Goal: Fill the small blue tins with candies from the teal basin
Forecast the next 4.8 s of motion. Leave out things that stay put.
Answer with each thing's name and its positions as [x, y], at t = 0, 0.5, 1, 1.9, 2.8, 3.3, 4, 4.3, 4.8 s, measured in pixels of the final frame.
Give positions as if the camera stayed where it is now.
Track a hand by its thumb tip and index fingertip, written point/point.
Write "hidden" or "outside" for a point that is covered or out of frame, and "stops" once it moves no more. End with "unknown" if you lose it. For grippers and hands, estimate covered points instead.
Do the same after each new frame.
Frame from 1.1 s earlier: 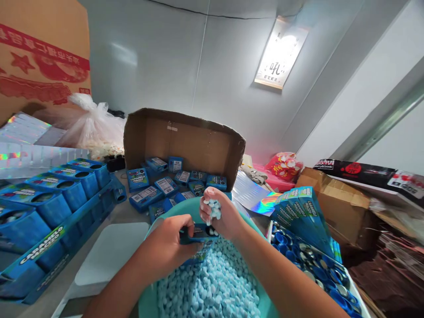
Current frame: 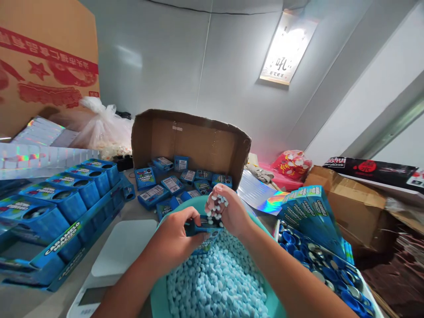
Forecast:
small blue candy tin: [202, 231] [202, 230] [203, 227] [201, 221] [198, 217] [195, 215] [193, 213] [193, 212] [192, 205]
handful of light blue candies: [217, 208] [215, 209] [212, 205] [208, 205] hidden hidden hidden hidden hidden
left hand: [206, 232]/[199, 229] [206, 227]/[210, 220] [205, 226]/[209, 220] [201, 220]/[202, 205] [198, 217]/[204, 207] [196, 216]/[201, 202] [196, 212]/[192, 196] [196, 212]/[191, 197] [194, 209]/[187, 194]
right hand: [215, 187]/[216, 196] [213, 189]/[214, 198] [214, 190]/[215, 200] [218, 188]/[217, 198] [215, 189]/[215, 203] [210, 192]/[207, 208] [202, 198]/[198, 197] [204, 192]/[199, 194] [209, 190]/[202, 198]

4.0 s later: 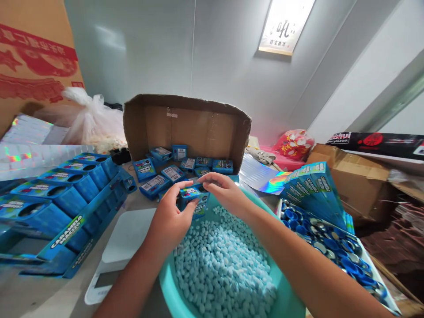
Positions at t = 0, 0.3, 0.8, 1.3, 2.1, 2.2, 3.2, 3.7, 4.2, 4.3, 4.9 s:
small blue candy tin: [194, 199] [194, 198] [193, 191] [162, 191] [133, 219] [132, 220] [132, 220] [132, 219] [198, 214] [207, 210] [198, 211]
left hand: [197, 197]/[192, 183] [197, 198]/[191, 183] [195, 195]/[186, 180] [164, 189]/[150, 185] [124, 212]/[121, 191] [118, 207]/[114, 193] [104, 195]/[101, 193] [141, 217]/[136, 189] [200, 216]/[193, 186] [209, 218]/[207, 191] [200, 211]/[198, 194]
right hand: [203, 184]/[198, 183] [204, 178]/[199, 180] [209, 175]/[203, 184] unknown

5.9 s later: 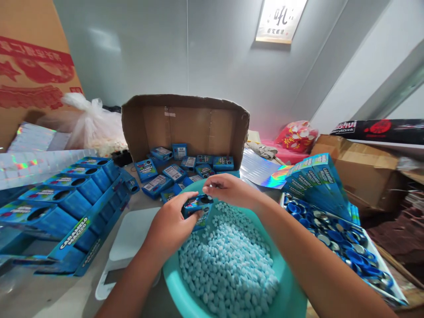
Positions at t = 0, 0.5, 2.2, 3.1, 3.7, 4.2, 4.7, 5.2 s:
right hand: [203, 190]/[208, 196] [210, 192]/[209, 197] [213, 216]/[219, 215] [213, 250]/[218, 242] [202, 201]/[206, 203] [197, 191]/[202, 189] [198, 198]/[201, 196] [199, 188]/[198, 197]

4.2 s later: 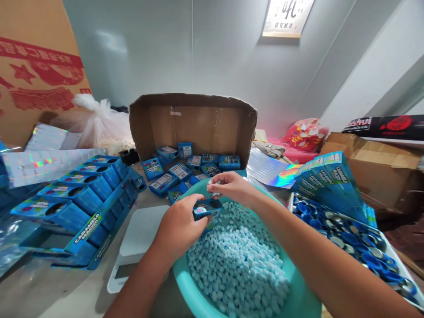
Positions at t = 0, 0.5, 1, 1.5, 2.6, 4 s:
right hand: [205, 188]/[209, 187] [206, 196]/[209, 194] [208, 186]/[206, 195] [207, 188]/[206, 200] [220, 241]/[222, 230] [211, 194]/[213, 193]

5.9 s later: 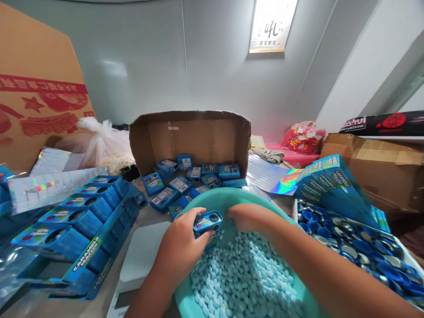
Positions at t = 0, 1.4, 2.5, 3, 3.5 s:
small blue candy tin: [207, 227] [208, 229] [209, 230] [206, 219] [148, 228]
left hand: [209, 230]/[206, 211] [209, 231]/[208, 213] [210, 231]/[211, 215] [207, 224]/[205, 205] [148, 225]/[142, 195]

